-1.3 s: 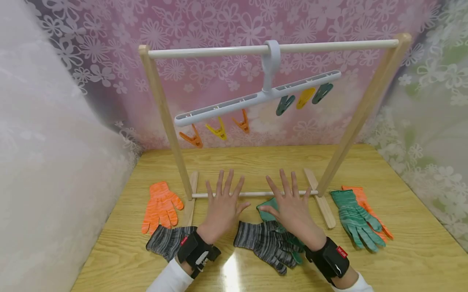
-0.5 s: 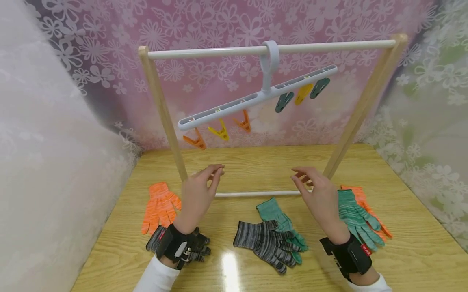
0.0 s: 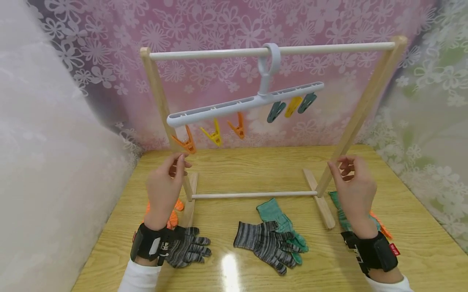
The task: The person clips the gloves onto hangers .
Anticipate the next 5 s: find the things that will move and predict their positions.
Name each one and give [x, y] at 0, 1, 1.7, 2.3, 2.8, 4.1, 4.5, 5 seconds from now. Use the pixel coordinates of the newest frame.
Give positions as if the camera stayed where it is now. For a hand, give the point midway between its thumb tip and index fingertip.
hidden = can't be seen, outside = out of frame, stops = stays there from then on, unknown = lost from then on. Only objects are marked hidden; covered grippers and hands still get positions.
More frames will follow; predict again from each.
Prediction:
wooden rack with white rails: [276, 51] [277, 51] [276, 51] [273, 49] [270, 48] [264, 43] stops
left hand: [190, 157] [185, 163] [186, 163] [186, 160] [186, 157] [185, 150] stops
right hand: [337, 161] [335, 165] [335, 163] [333, 160] [331, 157] [326, 150] [324, 148] [323, 147]

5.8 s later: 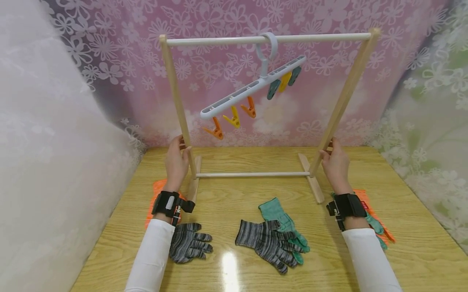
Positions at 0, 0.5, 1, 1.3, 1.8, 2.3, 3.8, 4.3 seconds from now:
left hand: [192, 140] [193, 139] [193, 137] [193, 136] [193, 135] [194, 137] [186, 132] [189, 155]
right hand: [327, 143] [325, 141] [324, 139] [323, 138] [323, 137] [323, 136] [283, 113] [222, 100]

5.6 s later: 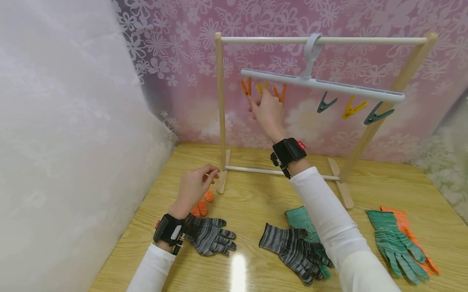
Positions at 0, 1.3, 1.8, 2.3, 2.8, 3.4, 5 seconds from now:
orange knit glove: [201, 202] [201, 202] [201, 202] [201, 202] [201, 202] [201, 202] [194, 184]
left hand: [223, 171] [229, 172] [224, 178] [221, 181] [205, 175] [190, 176] [188, 163]
right hand: [256, 90] [255, 95] [240, 86] [234, 93] [231, 97] [234, 99] [240, 108]

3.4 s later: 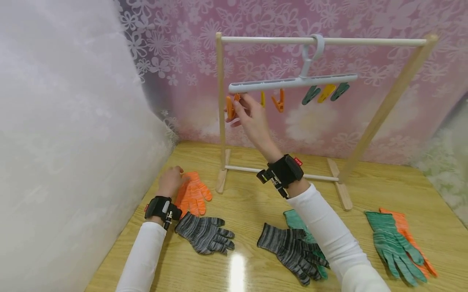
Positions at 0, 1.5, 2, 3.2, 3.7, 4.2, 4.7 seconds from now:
orange knit glove: [192, 192] [196, 184] [202, 173] [239, 156] [249, 157] [251, 149] [254, 147]
left hand: [189, 176] [188, 162] [192, 159] [227, 143] [237, 142] [237, 134] [238, 130]
right hand: [233, 99] [239, 108] [241, 112] [243, 109] [243, 107] stops

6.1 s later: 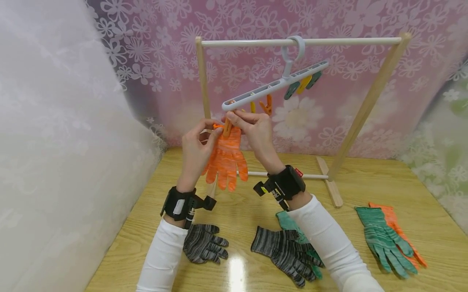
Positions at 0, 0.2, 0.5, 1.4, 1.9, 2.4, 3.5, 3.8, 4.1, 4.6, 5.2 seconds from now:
orange knit glove: [227, 156] [228, 155] [230, 156] [236, 157] [236, 157] [237, 158] [253, 162] stops
left hand: [225, 127] [226, 128] [226, 128] [227, 132] [227, 133] [230, 135] [231, 138] [226, 139] [219, 144] [203, 168] [201, 215]
right hand: [230, 112] [231, 113] [231, 115] [233, 122] [264, 112] [258, 116] [253, 113] [254, 113] [255, 114] [258, 113] [259, 113]

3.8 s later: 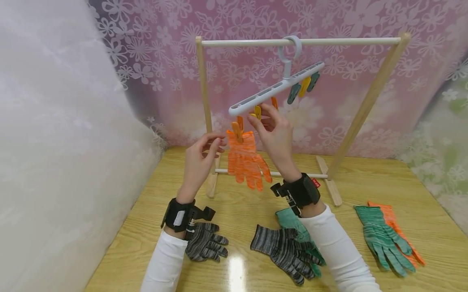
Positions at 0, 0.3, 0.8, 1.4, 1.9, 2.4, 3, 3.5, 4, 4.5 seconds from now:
gray-black striped glove: [203, 241] [203, 241] [203, 241] [203, 241] [204, 240] [200, 232] [196, 220] [192, 219] [193, 221] [193, 211]
left hand: [226, 138] [219, 144] [203, 167] [201, 214] [199, 232] [199, 222] [201, 212] [194, 190] [194, 200] [192, 192]

